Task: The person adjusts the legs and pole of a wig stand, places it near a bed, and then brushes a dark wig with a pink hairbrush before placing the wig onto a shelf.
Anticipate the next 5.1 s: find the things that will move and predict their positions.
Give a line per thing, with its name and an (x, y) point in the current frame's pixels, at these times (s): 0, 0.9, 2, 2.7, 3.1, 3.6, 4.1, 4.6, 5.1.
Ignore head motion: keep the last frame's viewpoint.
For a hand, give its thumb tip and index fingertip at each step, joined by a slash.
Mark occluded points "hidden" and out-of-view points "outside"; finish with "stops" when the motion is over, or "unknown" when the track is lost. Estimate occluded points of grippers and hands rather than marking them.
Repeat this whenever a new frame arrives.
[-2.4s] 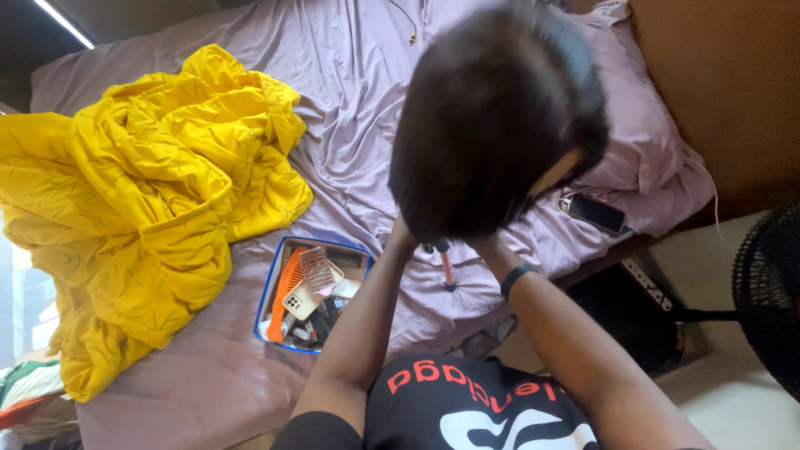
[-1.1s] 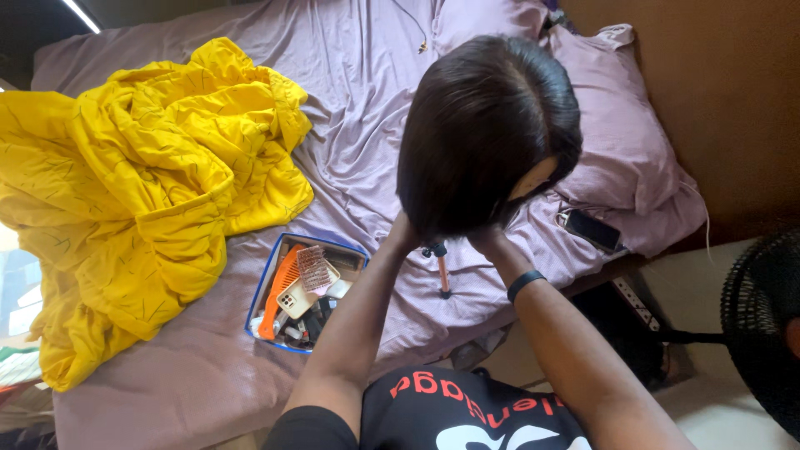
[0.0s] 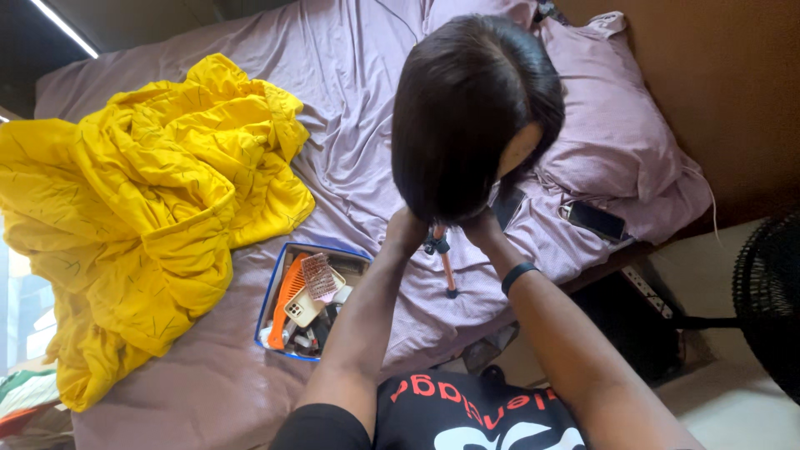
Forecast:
orange tripod wig stand with mannequin head and black bob wig: (472, 135) (471, 135) (466, 131) (452, 131) (456, 141) (459, 150) (469, 158) (471, 164) (473, 167)
left hand: (425, 214)/(426, 211) (427, 217)/(431, 218) (425, 217)/(427, 222) (422, 221)/(421, 224) (426, 225)/(428, 223) (421, 230)/(423, 234) (427, 220)/(432, 218) (429, 231)/(429, 223) (429, 233)/(431, 218)
right hand: (453, 216)/(458, 203) (434, 249)/(441, 234) (432, 260)/(441, 235) (432, 264)/(443, 233) (434, 259)/(441, 238) (435, 259)/(440, 246) (437, 257)/(441, 252) stops

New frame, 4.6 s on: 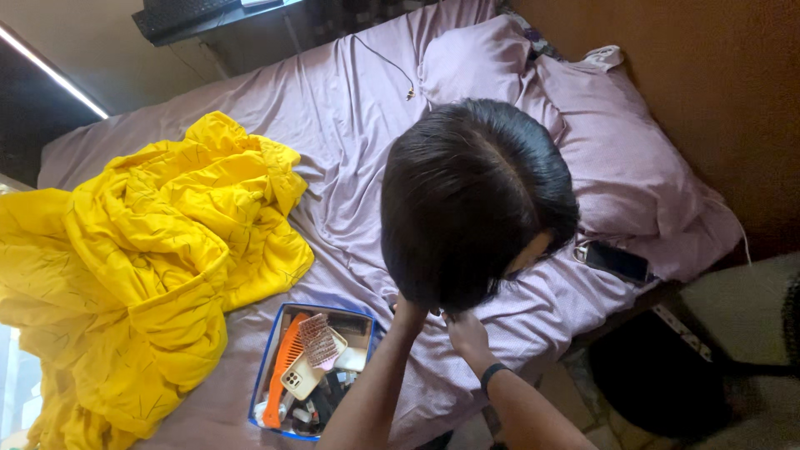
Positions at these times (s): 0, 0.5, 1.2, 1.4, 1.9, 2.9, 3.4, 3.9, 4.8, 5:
orange tripod wig stand with mannequin head and black bob wig: (475, 210) (477, 213) (463, 139) (482, 80) outside hidden hidden hidden hidden hidden
left hand: (433, 285)/(433, 276) (434, 287)/(434, 271) (462, 269)/(462, 267) (495, 247)/(492, 238) (683, 230)/(670, 214) unknown
right hand: (444, 313)/(447, 310) (445, 316)/(448, 311) (460, 319)/(468, 309) (488, 322)/(504, 302) (605, 354)/(635, 336) unknown

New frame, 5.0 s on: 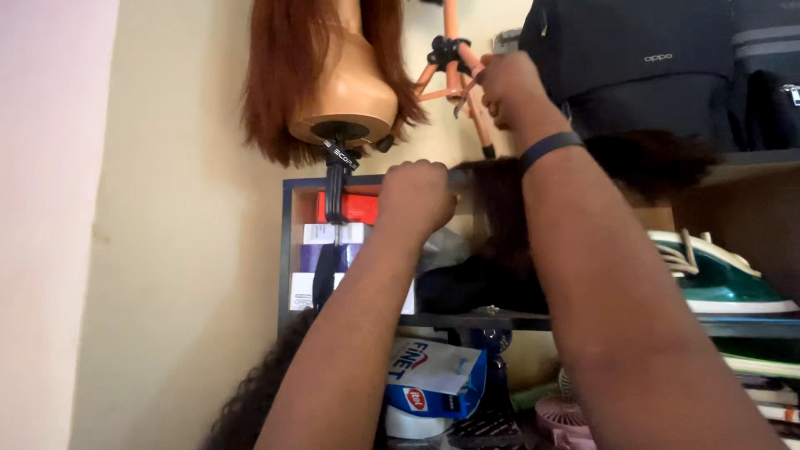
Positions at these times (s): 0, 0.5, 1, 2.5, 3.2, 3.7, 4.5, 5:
orange tripod wig stand with mannequin head and black bob wig: (451, 53) (417, 77) (412, 110) (412, 114) (412, 114) hidden hidden hidden
loose dark straight wig: (600, 169) (600, 169) (600, 169) (662, 195) outside outside hidden hidden
left hand: (450, 199)/(436, 186) (439, 198)/(438, 184) (441, 200)/(439, 190) (453, 208)/(439, 161) (583, 290)/(558, 247) outside unknown
right hand: (506, 115)/(494, 96) (444, 112)/(439, 112) (445, 132)/(450, 141) (510, 126)/(535, 115) (649, 288)/(644, 264) outside unknown

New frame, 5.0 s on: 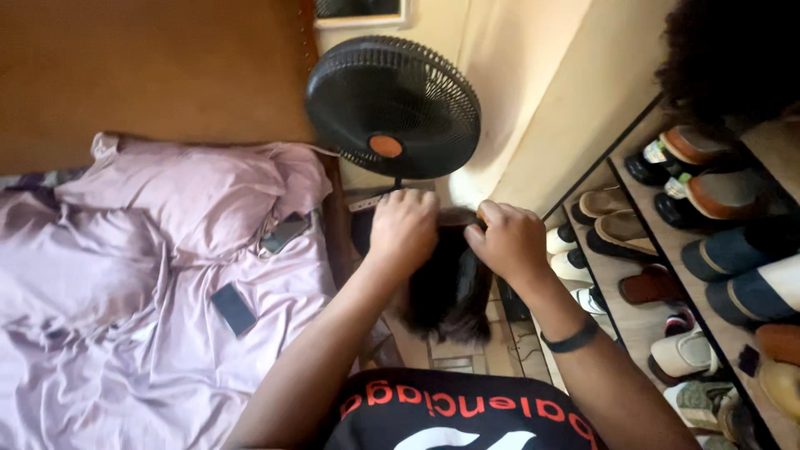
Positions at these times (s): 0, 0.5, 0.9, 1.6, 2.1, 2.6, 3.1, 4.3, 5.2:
loose dark straight wig: (448, 278) (450, 279) (406, 288) (261, 364) outside outside outside outside outside
left hand: (432, 217)/(433, 207) (441, 244)/(457, 261) (380, 262)/(392, 261) (163, 378)/(233, 356) outside outside unknown
right hand: (473, 225)/(484, 222) (461, 254)/(471, 249) (434, 302)/(438, 292) (321, 337)/(320, 328) (305, 389)/(303, 379) outside outside outside outside

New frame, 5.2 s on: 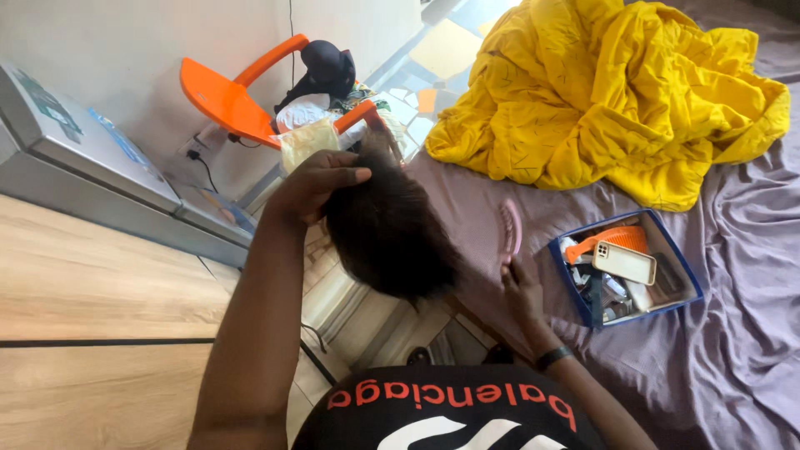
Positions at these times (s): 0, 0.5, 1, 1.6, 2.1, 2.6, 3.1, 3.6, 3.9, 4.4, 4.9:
loose dark straight wig: (390, 231) (354, 196) (351, 178) (363, 144) (392, 144) (399, 210) (409, 205) (390, 210) (391, 242) (383, 252) (366, 253)
pink vented hairbrush: (510, 238) (423, 280) (448, 269) (444, 296) (420, 207) (510, 222) (449, 247) (498, 207) (423, 219) (490, 245) (417, 280)
left hand: (365, 176)/(383, 174) (330, 130)/(351, 127) (299, 109)/(341, 106) (273, 87)/(334, 80) (325, 110)/(390, 110) (357, 139)/(371, 134) (369, 159)/(390, 146) (349, 159)/(367, 165) (354, 173)/(401, 212) (326, 174)/(377, 218) (343, 187)/(367, 225)
right hand: (498, 272)/(504, 264) (459, 286)/(441, 277) (471, 269)/(463, 245) (468, 302)/(463, 291) (442, 237)/(441, 216) (493, 245)/(487, 248) (446, 269)/(449, 253) (483, 239)/(484, 228) (435, 261)/(432, 245) (487, 275)/(490, 265) (422, 298)/(414, 278)

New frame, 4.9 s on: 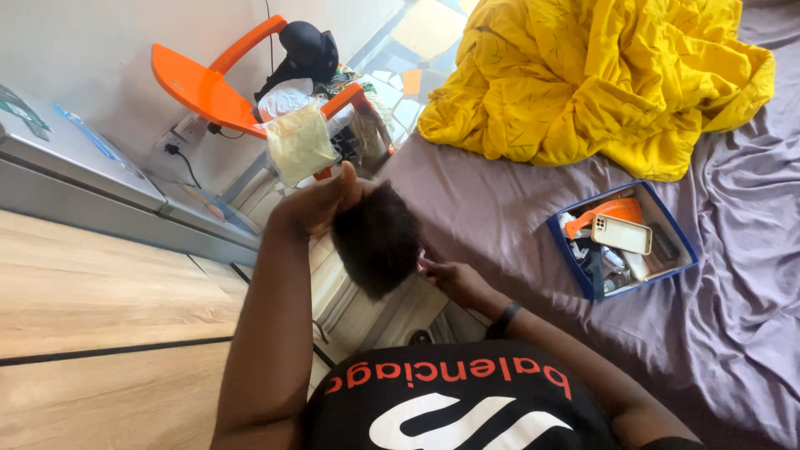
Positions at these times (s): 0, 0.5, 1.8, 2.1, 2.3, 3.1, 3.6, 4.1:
loose dark straight wig: (378, 238) (371, 209) (376, 176) (361, 155) (369, 145) (383, 136) (424, 146) (424, 159)
pink vented hairbrush: (422, 261) (498, 203) (436, 241) (471, 236) (479, 187) (421, 259) (432, 290) (462, 272)
left hand: (350, 170)/(375, 208) (293, 140)/(372, 170) (265, 110)/(362, 90) (235, 118)/(329, 72) (264, 118)/(353, 72) (309, 126)/(367, 77) (297, 97)/(366, 42) (299, 127)/(379, 76)
right hand: (430, 279)/(420, 260) (489, 228)/(493, 219) (464, 250)/(461, 245) (492, 255)/(493, 241) (477, 205)/(480, 188) (460, 259)/(448, 244) (456, 293)/(448, 282) (487, 278)/(484, 274)

